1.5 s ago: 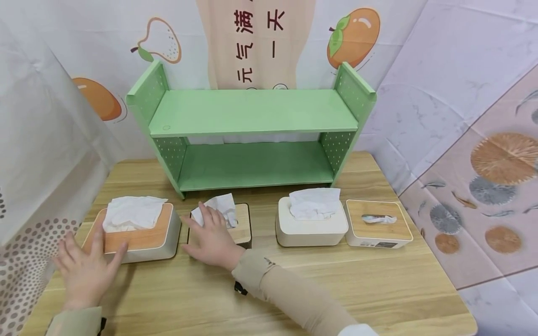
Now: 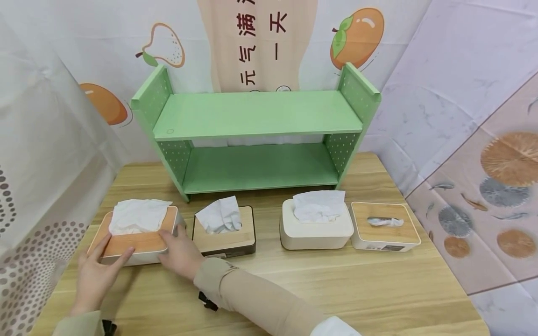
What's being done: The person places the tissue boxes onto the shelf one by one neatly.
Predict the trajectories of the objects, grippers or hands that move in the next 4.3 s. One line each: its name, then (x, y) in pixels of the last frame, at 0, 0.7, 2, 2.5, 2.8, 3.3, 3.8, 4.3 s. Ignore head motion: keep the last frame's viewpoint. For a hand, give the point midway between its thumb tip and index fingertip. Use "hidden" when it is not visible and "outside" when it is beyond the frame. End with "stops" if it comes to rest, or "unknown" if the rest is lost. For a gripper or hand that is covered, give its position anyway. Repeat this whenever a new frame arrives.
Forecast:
large white tissue box with orange wooden lid: (138, 233) (138, 234) (133, 224) (130, 213) (142, 204) (166, 193) (184, 171) (193, 144)
left hand: (110, 243) (111, 250) (101, 244) (100, 237) (111, 232) (138, 219) (156, 195) (166, 162)
right hand: (153, 246) (153, 245) (150, 235) (153, 225) (164, 216) (194, 205) (214, 183) (225, 154)

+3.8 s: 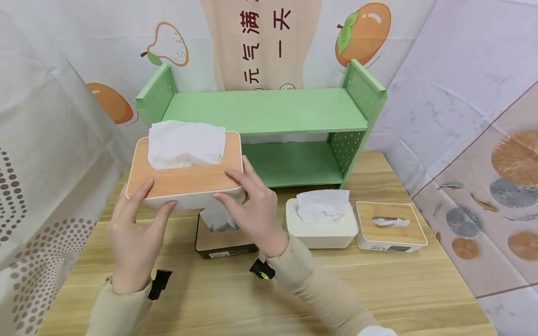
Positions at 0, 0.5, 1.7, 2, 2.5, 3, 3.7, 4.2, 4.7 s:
large white tissue box with orange wooden lid: (187, 170) (195, 143) (207, 121) (207, 116) (209, 109) (210, 104) (212, 100) (212, 97) (211, 95)
left hand: (159, 193) (169, 161) (180, 131) (181, 124) (182, 109) (182, 104) (185, 96) (185, 90) (185, 87)
right hand: (216, 182) (227, 153) (235, 125) (234, 118) (235, 106) (235, 101) (236, 95) (235, 90) unknown

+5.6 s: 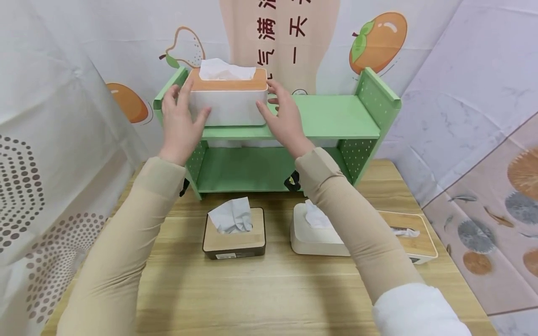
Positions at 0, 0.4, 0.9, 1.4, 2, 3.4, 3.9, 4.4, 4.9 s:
left hand: (197, 89) (205, 116) (208, 164) (210, 193) (211, 224) (215, 242) (215, 248) (213, 248) (211, 244)
right hand: (259, 89) (261, 124) (254, 167) (256, 196) (250, 218) (247, 240) (246, 244) (245, 245) (244, 240)

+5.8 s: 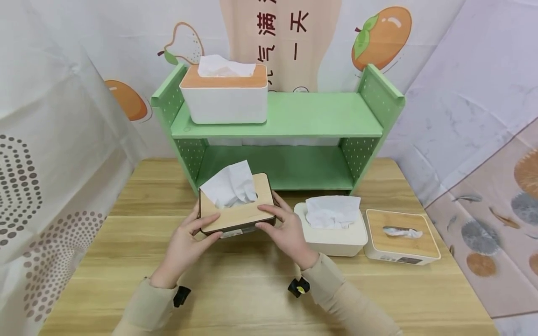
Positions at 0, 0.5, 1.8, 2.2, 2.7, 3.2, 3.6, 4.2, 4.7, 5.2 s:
black tissue box with light wooden lid: (238, 205) (247, 198) (312, 141) (319, 131) (323, 128) (323, 118) (324, 112) (324, 106) stops
left hand: (217, 226) (225, 220) (283, 160) (291, 145) (296, 138) (298, 124) (301, 113) (302, 106) stops
right hand: (254, 218) (268, 212) (339, 157) (344, 142) (346, 135) (345, 122) (348, 112) (346, 105) stops

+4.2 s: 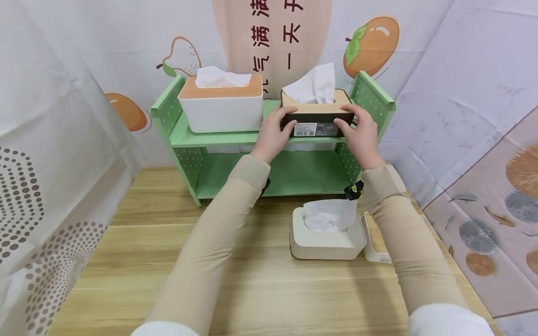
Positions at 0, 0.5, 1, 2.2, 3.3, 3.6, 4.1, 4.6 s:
left hand: (296, 113) (295, 110) (296, 110) (298, 107) (305, 190) (305, 208) (308, 232) (307, 237)
right hand: (338, 111) (337, 109) (337, 108) (344, 109) (330, 182) (333, 203) (350, 225) (349, 239)

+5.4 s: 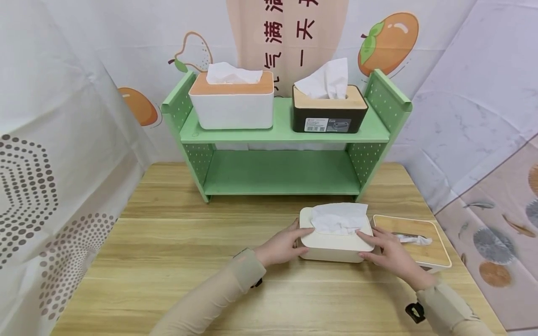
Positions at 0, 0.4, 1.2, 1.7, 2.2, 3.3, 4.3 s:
cream rounded tissue box: (336, 234) (335, 235) (330, 221) (313, 215) (296, 208) (263, 199) (253, 194)
left hand: (311, 241) (310, 244) (303, 227) (288, 227) (271, 219) (239, 209) (229, 204)
right hand: (358, 247) (357, 248) (354, 234) (339, 227) (321, 218) (284, 206) (273, 200)

